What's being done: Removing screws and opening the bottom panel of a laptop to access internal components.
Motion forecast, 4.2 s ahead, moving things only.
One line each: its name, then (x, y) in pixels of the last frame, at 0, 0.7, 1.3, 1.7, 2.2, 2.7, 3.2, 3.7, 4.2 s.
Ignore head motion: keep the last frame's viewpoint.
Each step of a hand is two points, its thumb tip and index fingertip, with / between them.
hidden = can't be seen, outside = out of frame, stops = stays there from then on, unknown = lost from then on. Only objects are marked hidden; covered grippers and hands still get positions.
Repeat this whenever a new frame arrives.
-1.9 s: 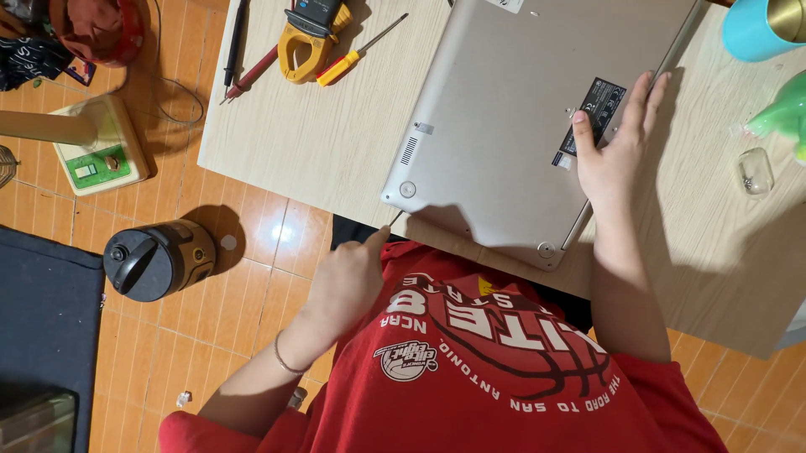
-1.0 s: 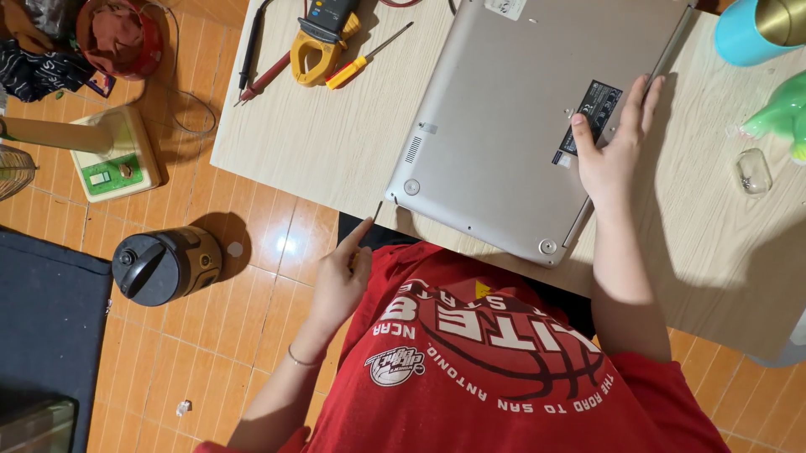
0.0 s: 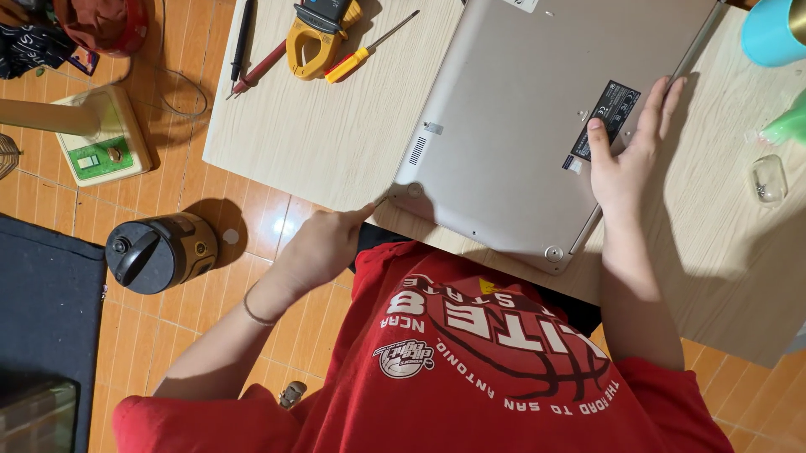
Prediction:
yellow and black screwdriver: (368, 210) (374, 209) (583, 269) (482, 264) (479, 258) (483, 255) (483, 253) (488, 251) (478, 244)
left hand: (360, 227)/(376, 202) (377, 230)/(380, 197) (556, 270)/(605, 242) (467, 278)/(483, 257) (462, 277)/(474, 251) (463, 276)/(475, 251) (460, 285)/(478, 254) (450, 275)/(482, 247) (449, 263)/(473, 243)
right hand: (591, 123)/(664, 83) (609, 126)/(684, 95) (563, 266)/(549, 271) (555, 264)/(572, 237) (540, 254)/(561, 227) (534, 250)/(568, 200) (516, 248)/(553, 193) (523, 245)/(564, 192) (536, 253)/(576, 198)

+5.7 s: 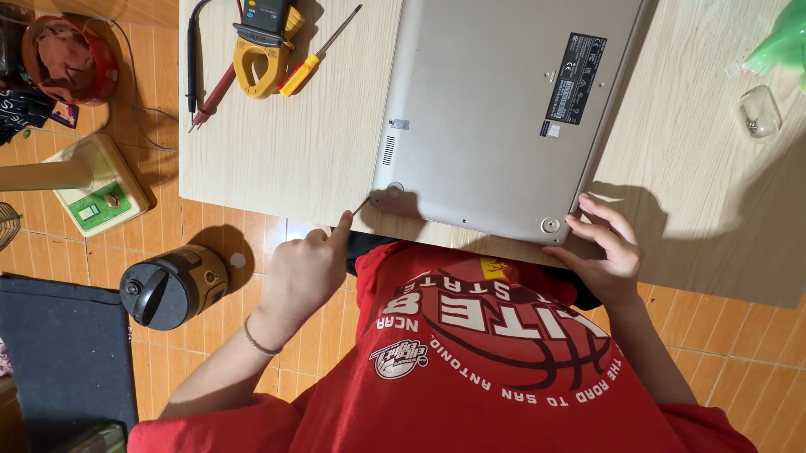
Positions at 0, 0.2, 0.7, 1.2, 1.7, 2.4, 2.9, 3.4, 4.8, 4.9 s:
silver laptop body: (506, 91) (506, 91) (506, 91) (506, 91) (506, 91) (506, 91) (504, 63) (525, 92) (479, 66) (476, 64)
silver laptop bottom panel: (506, 91) (506, 91) (506, 91) (506, 91) (506, 91) (506, 91) (504, 63) (525, 92) (479, 66) (476, 64)
yellow and black screwdriver: (353, 215) (358, 217) (349, 201) (351, 208) (366, 204) (310, 154) (395, 7) (390, 57) (416, 182) (409, 196)
left hand: (334, 243)/(348, 212) (338, 256)/(353, 216) (317, 217)/(342, 196) (329, 230)/(346, 204) (373, 218)/(370, 192) (308, 171)/(314, 158) (405, 9)/(404, 19) (407, 58)/(415, 87) (425, 193)/(434, 186) (416, 199)/(416, 180)
right hand: (547, 247)/(568, 221) (547, 248)/(565, 221) (554, 240)/(570, 213) (551, 239)/(571, 213) (553, 246)/(571, 219) (572, 232)/(601, 188) (605, 66)/(613, 55) (633, 21)/(628, 17) outside outside

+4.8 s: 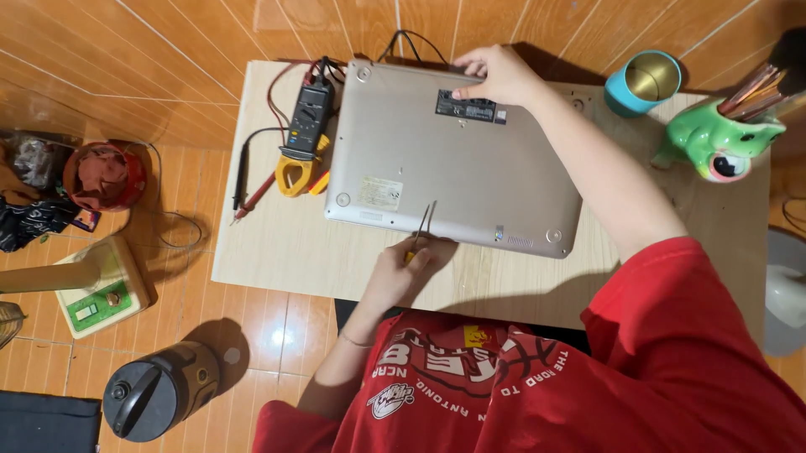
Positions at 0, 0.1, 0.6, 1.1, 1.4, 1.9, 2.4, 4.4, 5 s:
yellow and black screwdriver: (416, 243) (410, 253) (423, 252) (425, 253) (430, 251) (379, 264) (358, 244) (502, 259) (502, 256)
left hand: (424, 251)/(430, 247) (417, 254)/(416, 240) (416, 283)/(417, 249) (418, 289)/(423, 246) (417, 281)/(423, 242) (389, 278)/(383, 253) (354, 266)/(353, 241) (492, 273)/(496, 255) (495, 268)/(499, 253)
right hand: (455, 104)/(455, 68) (460, 99)/(459, 70) (556, 111)/(560, 88) (472, 108)/(489, 83) (474, 114)/(484, 80) (472, 117)/(484, 78) (476, 112)/(485, 74) (465, 98)/(484, 92) (463, 97)/(484, 90)

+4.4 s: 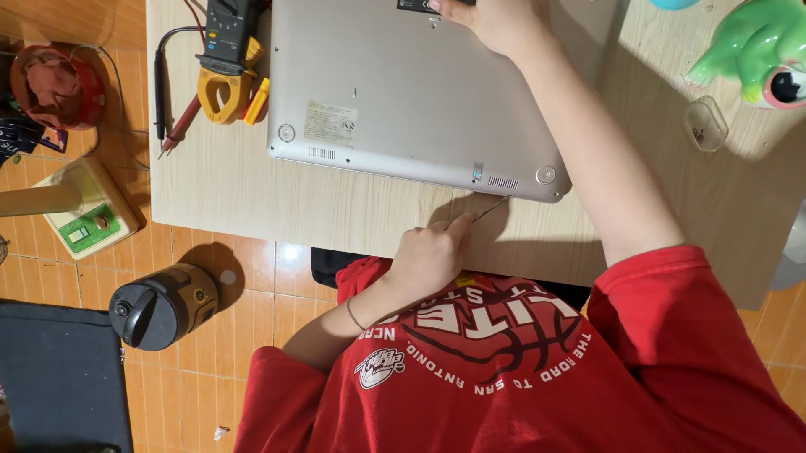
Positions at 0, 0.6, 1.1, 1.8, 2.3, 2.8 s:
silver laptop body: (435, 82) (430, 81) (437, 79) (445, 76) (444, 80) (456, 108)
silver laptop bottom panel: (435, 82) (430, 81) (437, 79) (445, 76) (444, 80) (456, 108)
yellow and black screwdriver: (474, 220) (472, 219) (305, 182) (290, 65) (267, 80) (343, 233)
left hand: (462, 236)/(467, 215) (463, 233)/(468, 215) (322, 175)/(318, 169) (290, 66)/(283, 58) (274, 71)/(273, 69) (360, 226)/(361, 220)
right hand: (433, 5)/outside (429, 4)/outside outside (582, 90)/(584, 88) (589, 64)/(591, 62) outside

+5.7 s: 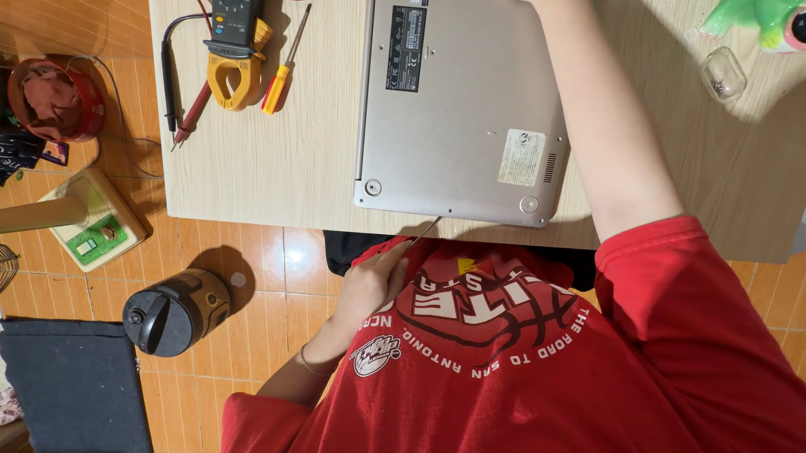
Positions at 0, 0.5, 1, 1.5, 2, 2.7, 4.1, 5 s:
silver laptop body: (463, 82) (465, 74) (467, 67) (481, 96) stops
silver laptop bottom panel: (463, 82) (465, 74) (466, 67) (483, 95) (483, 95) (489, 105) (271, 217) (419, 103)
yellow and black screwdriver: (417, 240) (418, 248) (330, 208) (299, 89) (321, 104) stops
left hand: (405, 261)/(406, 241) (411, 262)/(412, 245) (334, 224)/(333, 206) (309, 114)/(304, 93) (410, 159)/(388, 122) (389, 143)/(377, 116) (218, 143)/(258, 94) (221, 119)/(231, 114)

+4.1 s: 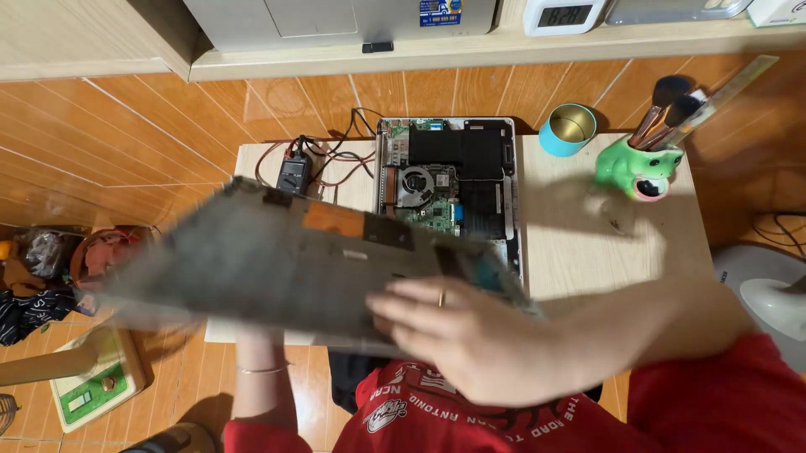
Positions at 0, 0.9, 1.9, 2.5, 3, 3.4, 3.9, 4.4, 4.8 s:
silver laptop bottom panel: (315, 264) (408, 215) (428, 192) (329, 45) outside outside outside outside outside
left hand: (277, 230)/(305, 205) (270, 224)/(278, 221) (302, 208)/(317, 215) (110, 57)/(132, 60) unknown
right hand: (428, 348)/(403, 331) (462, 293)/(436, 282) (396, 218)/(400, 168) (506, 80)/(527, 39) outside outside outside outside (538, 110)/(568, 75)

